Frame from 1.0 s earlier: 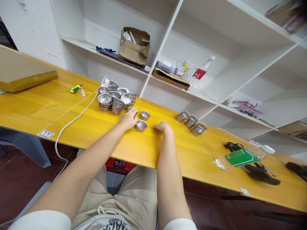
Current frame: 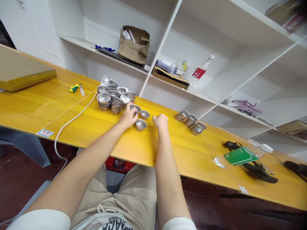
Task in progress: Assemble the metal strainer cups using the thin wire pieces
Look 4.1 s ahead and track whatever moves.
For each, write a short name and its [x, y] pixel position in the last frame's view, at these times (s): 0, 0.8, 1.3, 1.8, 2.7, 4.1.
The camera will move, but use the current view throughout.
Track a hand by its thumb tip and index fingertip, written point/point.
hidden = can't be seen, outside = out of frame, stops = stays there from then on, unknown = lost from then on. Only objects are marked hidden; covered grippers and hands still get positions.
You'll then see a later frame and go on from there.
metal strainer cup: [135, 109] [140, 116] stops
left hand: [136, 115]/[137, 113] [141, 122]/[140, 110] [141, 121]/[140, 109] [141, 121]/[141, 109] [139, 121]/[139, 107] [140, 123]/[140, 110]
right hand: [154, 117]/[156, 119] [152, 109]/[149, 107] [148, 109]/[145, 108] [146, 108]/[143, 108] [144, 109]/[142, 108] [141, 112]/[141, 114]

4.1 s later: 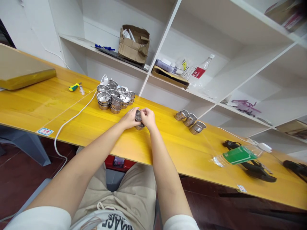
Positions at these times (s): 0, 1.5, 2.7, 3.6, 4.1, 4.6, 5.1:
metal strainer cup: [139, 116] [139, 114] [140, 116] [142, 119] [141, 117] [152, 112] [150, 113]
left hand: [139, 122]/[140, 109] [140, 120]/[140, 107] [141, 121]/[142, 109] [136, 111]/[128, 115] [142, 117]/[142, 112] [141, 130]/[143, 124] [141, 128]/[143, 124]
right hand: [141, 111]/[140, 113] [141, 112]/[141, 114] [142, 114]/[140, 115] [145, 120]/[145, 121] [145, 118]/[145, 119] [154, 114]/[154, 115] [153, 114]/[153, 115]

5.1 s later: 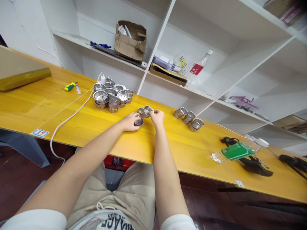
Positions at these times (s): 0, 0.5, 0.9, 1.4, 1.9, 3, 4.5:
metal strainer cup: [141, 112] [141, 112] [141, 112] [141, 112] [141, 112] [133, 112] [139, 112]
metal strainer cup: [139, 121] [138, 120] [136, 116] [136, 116] [137, 119] [146, 120] [138, 116]
metal strainer cup: [148, 111] [146, 111] [140, 113] [139, 112] [137, 114] [146, 116] [139, 114]
left hand: [139, 127]/[142, 123] [138, 125]/[141, 113] [140, 121]/[139, 106] [141, 120]/[138, 106] [140, 118]/[139, 110] [133, 109]/[132, 105] [131, 112]/[134, 110]
right hand: [151, 112]/[151, 114] [149, 111]/[150, 113] [141, 111]/[145, 113] [143, 108]/[144, 112] [139, 115]/[139, 115] [147, 117]/[150, 117] [134, 119]/[142, 106]

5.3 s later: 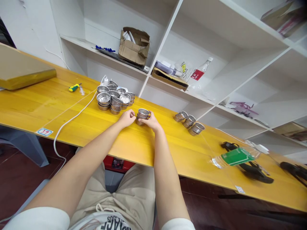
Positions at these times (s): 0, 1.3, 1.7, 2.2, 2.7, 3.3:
metal strainer cup: [143, 114] [138, 111] [138, 110] [138, 109] [131, 108] [128, 105]
metal strainer cup: [143, 117] [137, 114] [137, 113] [133, 113] [129, 112] [127, 110]
metal strainer cup: [143, 116] [138, 112] [138, 111] [134, 111] [130, 110] [127, 108]
left hand: [134, 117]/[134, 116] [132, 116]/[133, 110] [132, 116]/[132, 110] [136, 117]/[138, 115] [144, 125]/[145, 126] [144, 125]/[146, 125]
right hand: [139, 120]/[146, 111] [136, 119]/[141, 112] [136, 115]/[140, 111] [136, 114]/[140, 111] [131, 113]/[133, 108] [131, 112]/[133, 108]

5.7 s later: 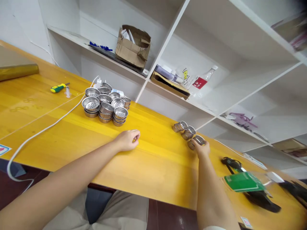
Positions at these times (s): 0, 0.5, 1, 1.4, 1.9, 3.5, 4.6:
short stack of metal strainer cups: [198, 142] [189, 146] [139, 122] [136, 128] [137, 128] hidden [133, 128]
left hand: [135, 141]/[137, 140] [135, 139]/[137, 139] [132, 136]/[134, 118] [136, 136]/[136, 121] [138, 137]/[135, 120] [141, 126]/[141, 114] [158, 173]/[155, 174]
right hand: [192, 139]/[200, 141] [180, 146]/[186, 150] [133, 127]/[139, 128] [131, 134]/[136, 127] [153, 145]/[159, 130] [164, 137]/[149, 134] [167, 124]/[169, 116]

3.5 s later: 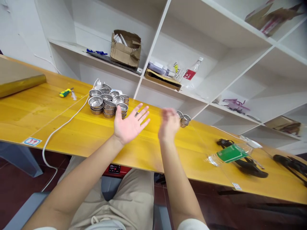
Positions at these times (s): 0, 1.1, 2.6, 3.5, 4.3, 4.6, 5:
short stack of metal strainer cups: hidden [134, 120] [134, 120] [140, 120] [138, 125] [139, 124] hidden
metal strainer cup: hidden hidden hidden hidden [164, 118] [166, 118] [141, 122]
left hand: [140, 114]/[139, 106] [158, 153]/[156, 154] [146, 130]/[142, 134] [136, 117]/[134, 121] [138, 121]/[139, 120] [140, 123]/[141, 117] [142, 127]/[145, 116]
right hand: [156, 118]/[146, 119] [165, 116]/[166, 109] [141, 119]/[144, 118] [135, 124]/[140, 125] [162, 115]/[163, 123] [165, 115]/[166, 122] [141, 122]/[147, 126]

